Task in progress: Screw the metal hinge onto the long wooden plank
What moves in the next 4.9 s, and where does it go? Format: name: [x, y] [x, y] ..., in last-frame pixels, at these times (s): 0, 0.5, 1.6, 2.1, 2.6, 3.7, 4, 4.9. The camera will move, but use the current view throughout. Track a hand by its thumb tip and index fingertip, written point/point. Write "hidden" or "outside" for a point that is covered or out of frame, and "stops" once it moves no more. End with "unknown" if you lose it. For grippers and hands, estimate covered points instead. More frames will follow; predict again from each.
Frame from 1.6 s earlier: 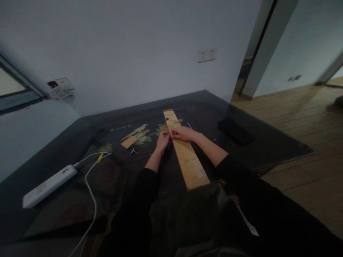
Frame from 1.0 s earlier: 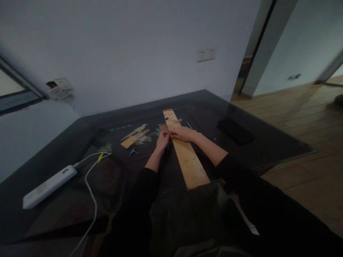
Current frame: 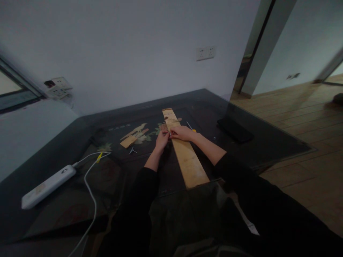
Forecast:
right hand: [170, 137]/[172, 135] [171, 136]/[171, 136] [170, 136]/[168, 136] [170, 137]/[168, 134] [170, 136]/[168, 135] [169, 143]/[171, 135] stops

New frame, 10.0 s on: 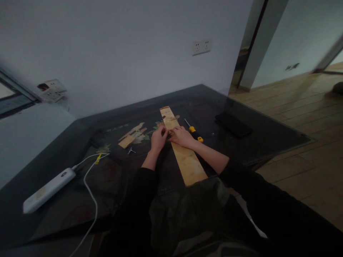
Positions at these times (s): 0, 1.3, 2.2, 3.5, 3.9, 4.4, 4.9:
small metal hinge: [169, 139] [171, 129] [173, 131] [173, 134] [172, 135] [172, 135] [170, 135]
small metal screw: hidden [167, 128] [160, 128] [131, 150] [129, 151] [127, 152] hidden
left hand: [167, 130]/[167, 133] [169, 128]/[168, 128] [160, 128]/[161, 126] [134, 149]/[133, 147] [132, 150]/[132, 151] [130, 152]/[130, 151] [169, 139]/[168, 134]
right hand: [169, 140]/[170, 132] [169, 132]/[170, 130] [170, 130]/[170, 128] [170, 134]/[170, 132] [170, 134]/[170, 132] [169, 135]/[170, 132] [167, 135]/[168, 134]

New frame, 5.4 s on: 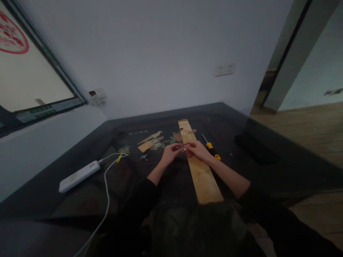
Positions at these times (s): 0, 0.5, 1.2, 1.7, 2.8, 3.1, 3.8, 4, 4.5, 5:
long wooden plank: [196, 158] [196, 158] [196, 158] [194, 157] [167, 149] [164, 146] stops
small metal hinge: [183, 148] [152, 149] [153, 155] [153, 157] stops
yellow and black screwdriver: [211, 148] [211, 148] [211, 148] [211, 148] [211, 148] [211, 148] [210, 148] [201, 144] [186, 145] [137, 136]
left hand: [183, 150]/[183, 146] [151, 149]/[153, 147] [155, 156]/[155, 155] [153, 155]/[155, 154] [150, 149]/[151, 149] [149, 148]/[150, 148] [169, 153]/[173, 149] [178, 153]/[180, 150] [185, 151]/[182, 145] [133, 142]/[135, 140]
right hand: [184, 147]/[183, 145] [197, 139]/[196, 139] [192, 147]/[192, 142] [187, 186]/[185, 168] [168, 172]/[162, 167] [161, 163]/[158, 154] [207, 148]/[205, 142] [197, 144]/[194, 135] [183, 144]/[183, 137] [188, 142]/[186, 146]

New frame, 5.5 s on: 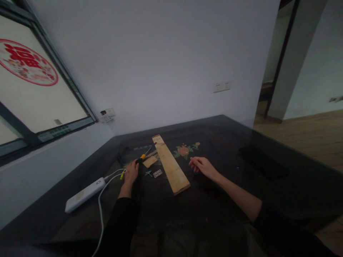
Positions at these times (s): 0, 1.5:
left hand: [136, 163]/[137, 160] [145, 161]/[143, 155]

